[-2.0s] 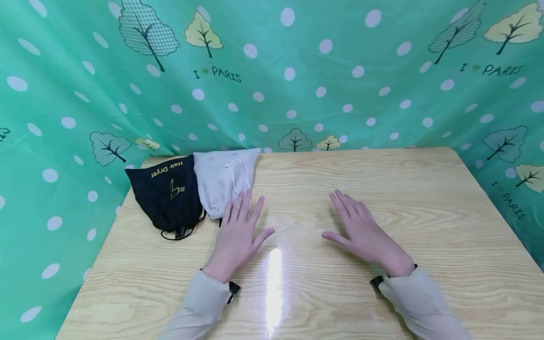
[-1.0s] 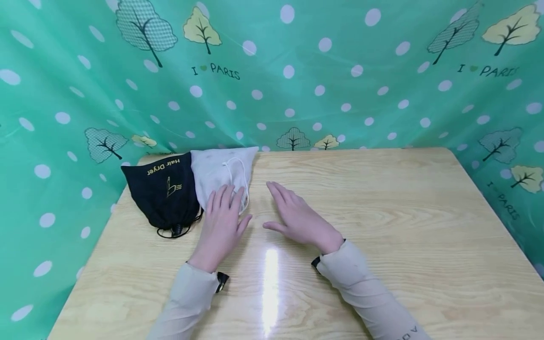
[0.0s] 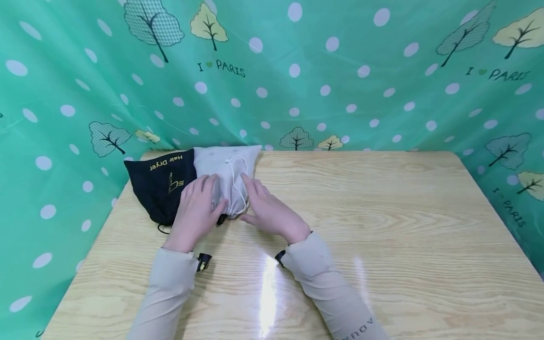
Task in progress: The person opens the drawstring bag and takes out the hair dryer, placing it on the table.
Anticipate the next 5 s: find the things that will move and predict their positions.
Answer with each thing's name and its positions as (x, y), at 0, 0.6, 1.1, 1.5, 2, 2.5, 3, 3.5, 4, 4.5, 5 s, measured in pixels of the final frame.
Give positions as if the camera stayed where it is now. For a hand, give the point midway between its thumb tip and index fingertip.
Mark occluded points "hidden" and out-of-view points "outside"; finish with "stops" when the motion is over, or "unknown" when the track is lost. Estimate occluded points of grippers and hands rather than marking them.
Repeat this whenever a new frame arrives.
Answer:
light gray drawstring bag: (226, 176) (227, 174) (228, 173) (231, 173) (239, 174) (250, 173) (249, 176) (251, 175) (253, 175) (254, 176) (263, 176)
black hair dryer: (221, 219) hidden hidden hidden hidden hidden (241, 222) (243, 222) (248, 224) (248, 224) (259, 225)
left hand: (216, 188) (222, 196) (225, 198) (227, 200) (236, 202) (248, 203) (237, 190) (243, 194) (248, 195) (249, 196) (259, 197)
right hand: (237, 196) (228, 204) (229, 204) (232, 204) (239, 204) (250, 204) (250, 190) (249, 193) (254, 195) (255, 195) (265, 196)

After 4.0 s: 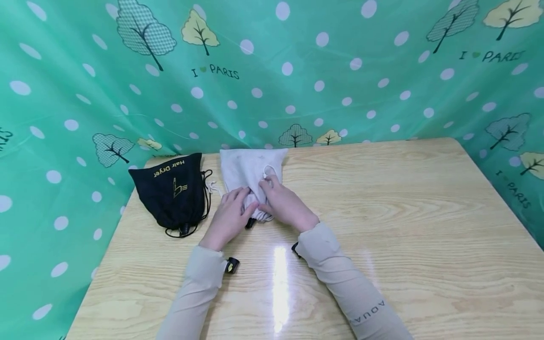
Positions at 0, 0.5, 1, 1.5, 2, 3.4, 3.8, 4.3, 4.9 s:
light gray drawstring bag: (252, 175) (252, 175) (261, 175) (275, 174) (276, 174) (295, 173) (300, 174) stops
black hair dryer: (251, 223) (251, 223) (261, 223) (274, 221) (276, 221) (298, 219) stops
left hand: (249, 195) (250, 195) (260, 195) (274, 193) (277, 193) (298, 193) (302, 195) (298, 203) (295, 202)
right hand: (254, 194) (255, 194) (265, 194) (280, 193) (283, 192) (306, 190) (310, 190) (309, 197) (309, 199)

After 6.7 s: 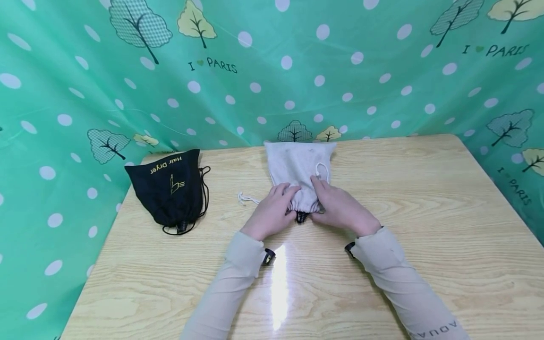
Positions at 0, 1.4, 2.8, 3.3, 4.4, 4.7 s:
left hand: (294, 199) (291, 199) (288, 200) (283, 198) (286, 200) (281, 197)
right hand: (309, 196) (313, 192) (315, 189) (318, 185) (322, 192) (324, 191)

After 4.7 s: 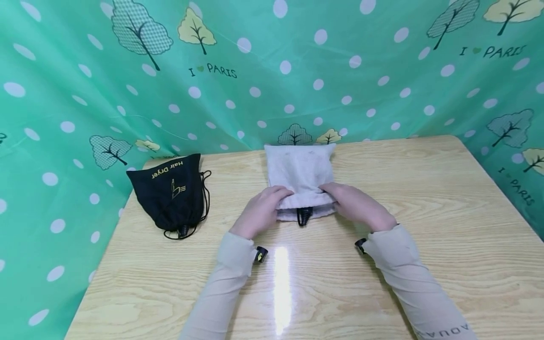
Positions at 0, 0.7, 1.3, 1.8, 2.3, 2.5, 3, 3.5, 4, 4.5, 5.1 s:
light gray drawstring bag: (300, 177) (300, 178) (299, 180) (299, 180) (297, 180) (294, 180) (292, 182) (288, 183) (288, 184) stops
black hair dryer: (303, 215) (303, 215) (303, 215) (301, 222) (305, 222) (309, 222) (313, 223) (318, 221) (323, 217) stops
left hand: (282, 200) (282, 203) (283, 193) (285, 201) (285, 203) (286, 206) (286, 198) (288, 204) (280, 197) (252, 177) (255, 181)
right hand: (325, 194) (323, 197) (308, 184) (301, 193) (302, 192) (303, 190) (301, 197) (304, 195) (309, 193) (313, 194) (315, 193)

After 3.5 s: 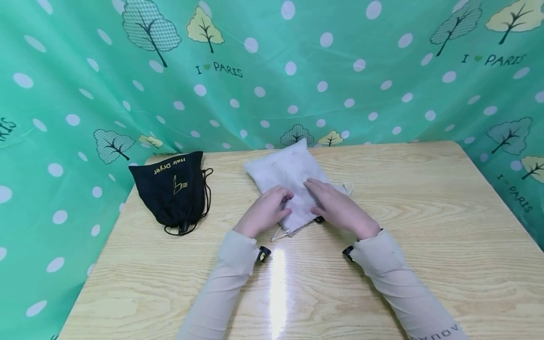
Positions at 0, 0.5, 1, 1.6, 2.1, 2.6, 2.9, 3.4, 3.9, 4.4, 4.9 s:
light gray drawstring bag: (290, 182) (291, 183) (293, 185) (293, 185) (294, 183) (295, 184) (295, 186) (297, 186) stops
black hair dryer: (320, 220) (324, 217) (325, 216) (328, 215) hidden hidden hidden hidden hidden hidden (348, 189)
left hand: (290, 204) (282, 196) (254, 176) (257, 180) (256, 180) (255, 182) (249, 185) (254, 176) (258, 181) (256, 182) (256, 175)
right hand: (306, 195) (311, 193) (315, 194) (316, 193) (320, 190) (320, 190) (321, 188) (329, 189) (332, 186) (339, 184) (343, 193)

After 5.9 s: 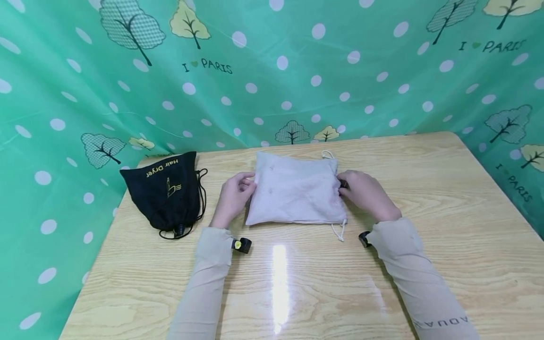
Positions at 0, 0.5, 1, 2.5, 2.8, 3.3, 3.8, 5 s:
black hair dryer: (343, 184) (347, 185) (347, 185) (352, 181) (354, 180) (351, 180) (355, 178) (358, 178)
right hand: (337, 189) (340, 186) (347, 186) (352, 180) (356, 180) (350, 178) (355, 176) (359, 173)

